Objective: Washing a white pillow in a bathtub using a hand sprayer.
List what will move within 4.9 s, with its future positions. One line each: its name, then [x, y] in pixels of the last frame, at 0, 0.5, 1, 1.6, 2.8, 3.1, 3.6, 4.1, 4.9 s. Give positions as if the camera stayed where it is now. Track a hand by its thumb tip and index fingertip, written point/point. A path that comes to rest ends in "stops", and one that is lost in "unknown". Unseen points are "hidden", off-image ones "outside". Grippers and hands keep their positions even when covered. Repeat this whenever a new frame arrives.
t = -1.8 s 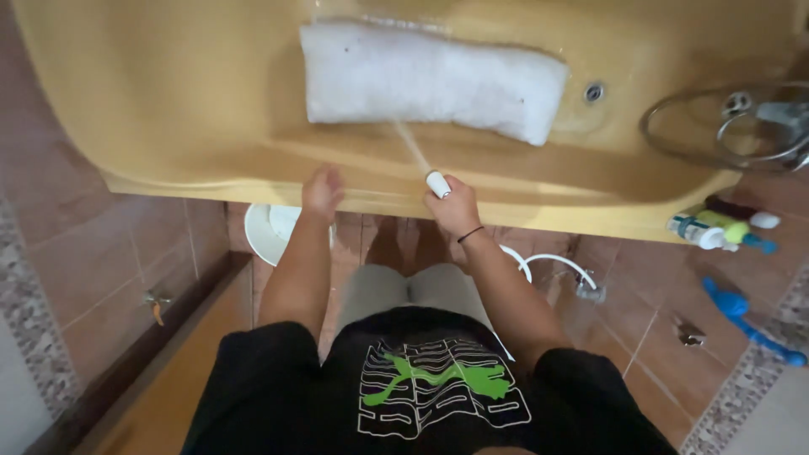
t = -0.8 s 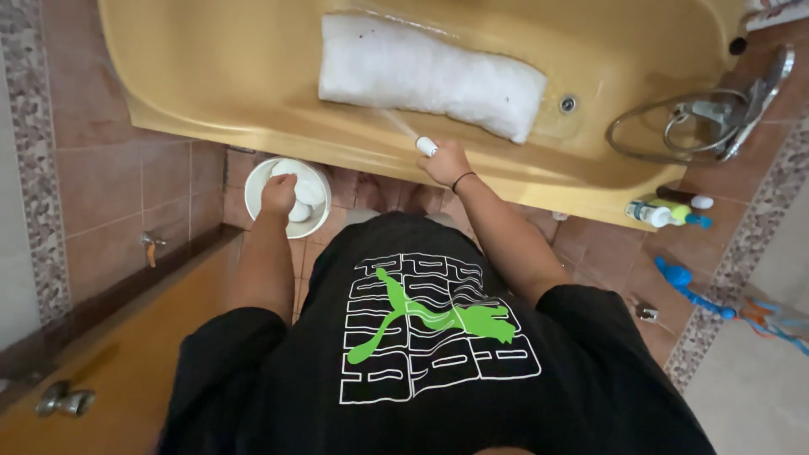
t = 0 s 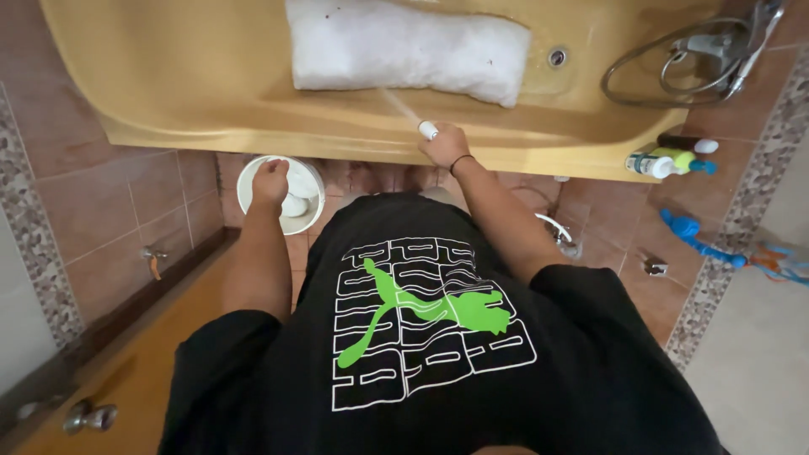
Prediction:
white hand sprayer: [429, 130] [458, 125] [452, 126] [489, 113] [475, 104] [438, 104] [491, 99] [462, 106] [526, 89]
left hand: [286, 161]/[281, 161] [282, 165]/[277, 165] [291, 151]/[287, 152] [289, 153]/[283, 154] [295, 146]/[288, 145] [297, 149]/[291, 148] [293, 157]/[287, 158] [306, 137]/[301, 135] [351, 110]/[351, 106]
right hand: [423, 140]/[435, 137] [448, 136]/[461, 138] [444, 137]/[451, 129] [479, 119]/[489, 119] [465, 112]/[473, 111] [432, 116]/[439, 113] [481, 105]/[490, 105] [445, 121]/[452, 116] [506, 91]/[515, 94]

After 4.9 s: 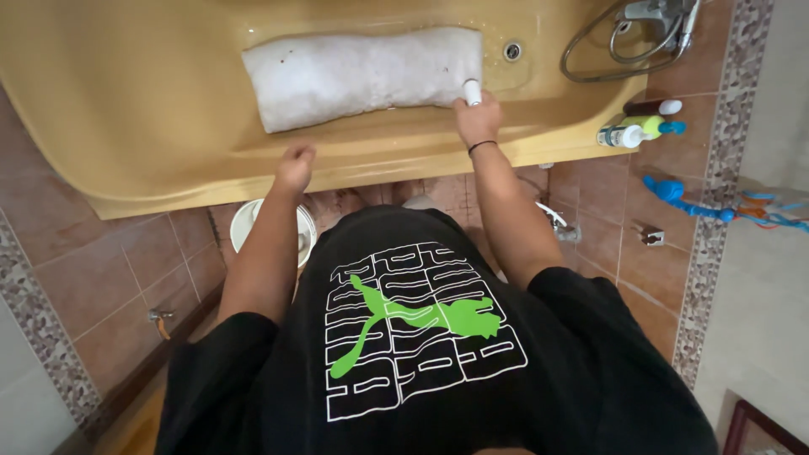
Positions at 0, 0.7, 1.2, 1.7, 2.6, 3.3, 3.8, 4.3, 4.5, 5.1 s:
white hand sprayer: [473, 92] [408, 127] [391, 146] [385, 130] [407, 134] [437, 149] [475, 138] [502, 145] [496, 146] [470, 146]
left hand: [314, 146]/[314, 142] [295, 163]/[295, 163] [308, 165]/[302, 164] [319, 127]/[304, 94] [346, 106]/[336, 68] [410, 94]/[407, 68] [451, 98]/[451, 67] [481, 105]/[481, 85] [470, 111]/[469, 97] [422, 84]/[429, 83]
right hand: [454, 99]/[464, 99] [399, 142]/[404, 139] [386, 157]/[392, 154] [375, 138]/[379, 139] [395, 141]/[399, 142] [424, 155]/[427, 154] [460, 145]/[462, 141] [489, 148]/[489, 145] [482, 149]/[482, 146] [458, 143]/[463, 145]

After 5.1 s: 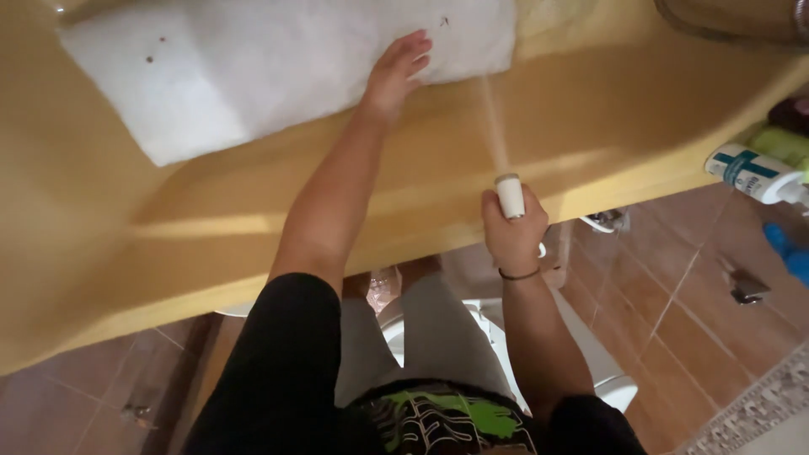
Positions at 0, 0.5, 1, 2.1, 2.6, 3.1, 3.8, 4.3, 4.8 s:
white hand sprayer: [509, 196] [395, 231] [322, 217] [293, 196] [292, 183] [319, 159] [371, 166] [442, 171] [511, 172]
left hand: [415, 45]/[427, 32] [285, 114]/[262, 87] [228, 92]/[186, 57] [238, 98]/[199, 46] [250, 83]/[207, 14] [283, 61]/[251, 21] [307, 65]/[284, 10] [350, 25]/outside [416, 37]/outside
right hand: [489, 192]/[497, 192] [378, 238]/[385, 231] [301, 225]/[314, 222] [277, 202]/[285, 198] [273, 191]/[284, 187] [299, 173]/[310, 171] [351, 177]/[358, 171] [422, 171]/[431, 174] [485, 176]/[490, 180]

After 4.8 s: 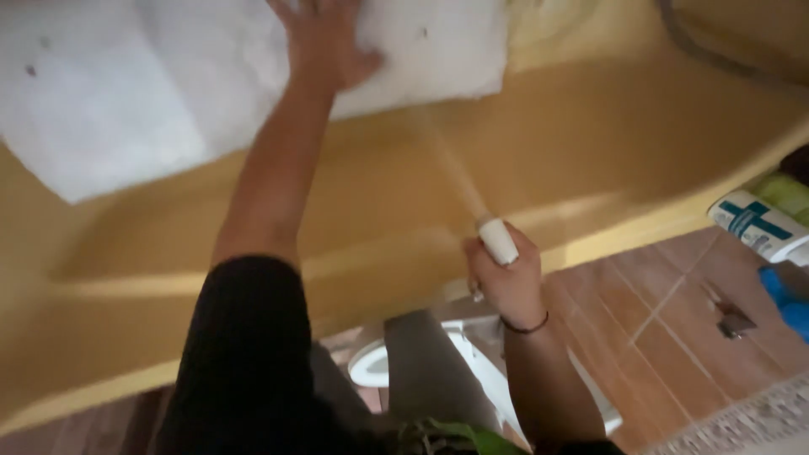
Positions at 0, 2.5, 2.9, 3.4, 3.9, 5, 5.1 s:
white hand sprayer: [498, 241] [500, 158] [538, 134] [551, 137] [562, 178] [455, 219] [485, 206]
left hand: [388, 62]/[360, 7] [389, 26]/[371, 7] [436, 62]/[445, 5] [496, 62]/[509, 22] [486, 61]/[477, 39] [416, 100]/[415, 70] [400, 100]/[396, 89]
right hand: [469, 244]/[475, 249] [479, 166]/[483, 166] [522, 134]/[526, 149] [535, 141]/[535, 147] [539, 184]/[537, 194] [439, 226]/[447, 221] [462, 213]/[470, 213]

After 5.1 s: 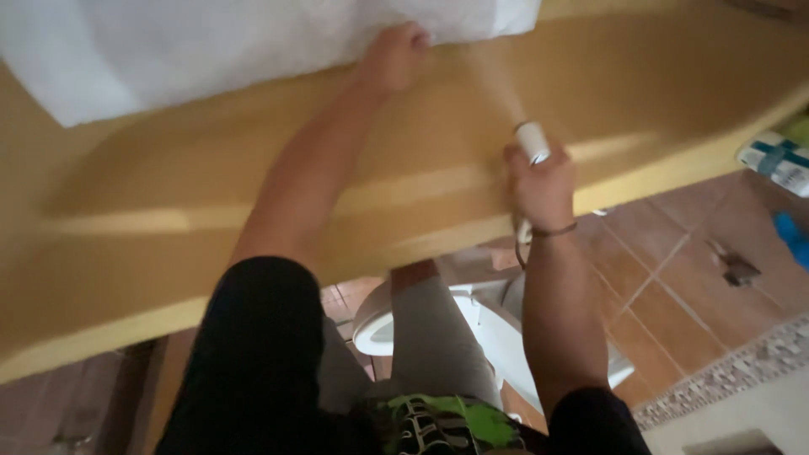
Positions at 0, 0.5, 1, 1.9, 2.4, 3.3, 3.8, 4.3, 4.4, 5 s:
white hand sprayer: [532, 143] [459, 182] [383, 271] [345, 329] [289, 301] [300, 319] [323, 336] [345, 358] [341, 353] [322, 352]
small white bundle of pillow stuffing: hidden hidden [197, 282] [197, 282] [222, 207] [219, 219] [218, 263] [213, 318] [219, 322] [220, 411]
left hand: [425, 49]/[421, 37] [342, 74]/[349, 91] [309, 123]/[329, 130] [257, 259]/[276, 262] [223, 204]/[201, 207] [236, 219]/[214, 214] [242, 266]/[228, 260] [234, 326]/[220, 320] [237, 330]/[221, 325] [229, 425]/[216, 427]
right hand: [508, 150]/[514, 152] [448, 190]/[457, 192] [368, 290]/[380, 277] [340, 339]/[341, 328] [289, 309]/[290, 303] [299, 327]/[297, 318] [326, 346]/[321, 337] [348, 371]/[346, 361] [346, 367]/[342, 356] [324, 364]/[323, 348]

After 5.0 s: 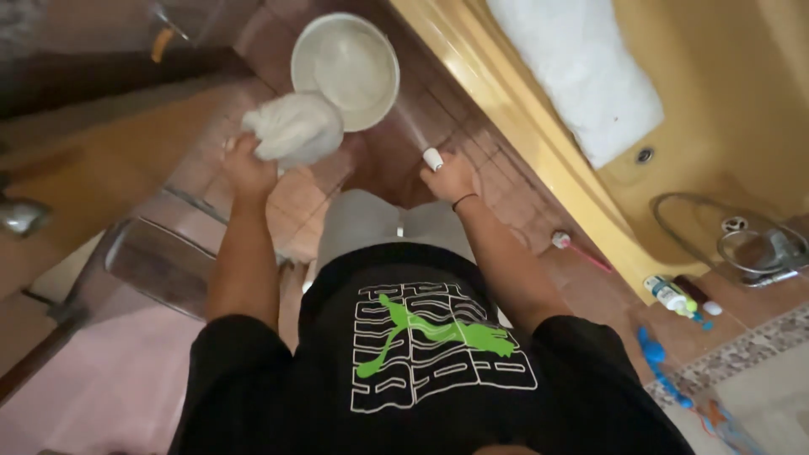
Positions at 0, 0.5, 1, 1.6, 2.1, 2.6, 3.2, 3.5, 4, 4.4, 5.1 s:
white hand sprayer: [432, 159] [422, 157] [424, 161] [510, 193] [552, 231] [548, 220] [551, 193] [549, 196] [545, 203] [540, 205] [537, 186]
small white bundle of pillow stuffing: [297, 128] [248, 167] [255, 173] [346, 99] [529, 116] [527, 135] [551, 132] [543, 126] [548, 121] [533, 119] [531, 116]
left hand: [270, 147]/[264, 136] [221, 192]/[211, 181] [223, 191]/[216, 181] [309, 110]/[307, 94] [488, 114]/[498, 110] [483, 150]/[501, 146] [540, 163]/[548, 123] [528, 166]/[563, 154] [511, 188]/[561, 173] [507, 186]/[553, 171] [513, 176]/[553, 168]
right hand: [423, 167]/[430, 160] [414, 171]/[423, 164] [418, 177]/[427, 174] [493, 201]/[502, 194] [540, 232]/[544, 232] [538, 227]/[544, 226] [539, 193]/[544, 191] [537, 196]/[544, 191] [535, 203]/[540, 200] [531, 204]/[534, 207] [532, 189]/[533, 189]

